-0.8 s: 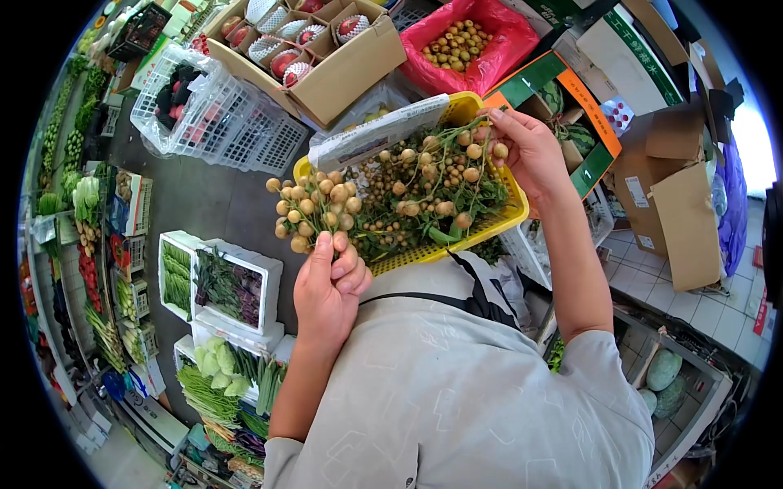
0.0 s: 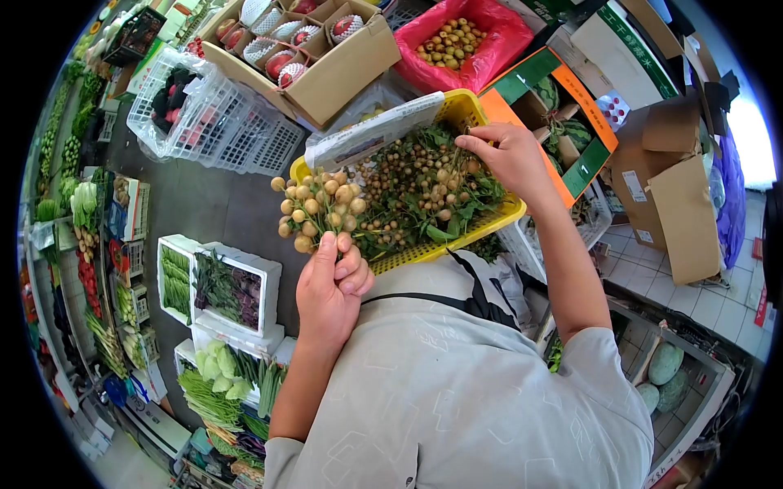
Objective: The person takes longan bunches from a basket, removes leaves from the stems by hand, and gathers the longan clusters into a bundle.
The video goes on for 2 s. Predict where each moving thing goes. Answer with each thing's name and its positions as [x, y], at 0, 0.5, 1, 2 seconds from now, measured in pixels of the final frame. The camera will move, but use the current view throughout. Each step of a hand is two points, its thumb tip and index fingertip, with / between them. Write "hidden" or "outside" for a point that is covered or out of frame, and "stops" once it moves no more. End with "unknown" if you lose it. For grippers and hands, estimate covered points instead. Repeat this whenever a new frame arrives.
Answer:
loose longan branch: [450, 181] [429, 168] [446, 153] [334, 190]
right hand: [463, 140]/[470, 138] [471, 127]/[474, 144] [495, 107]/[494, 122] [377, 266]/[346, 237]

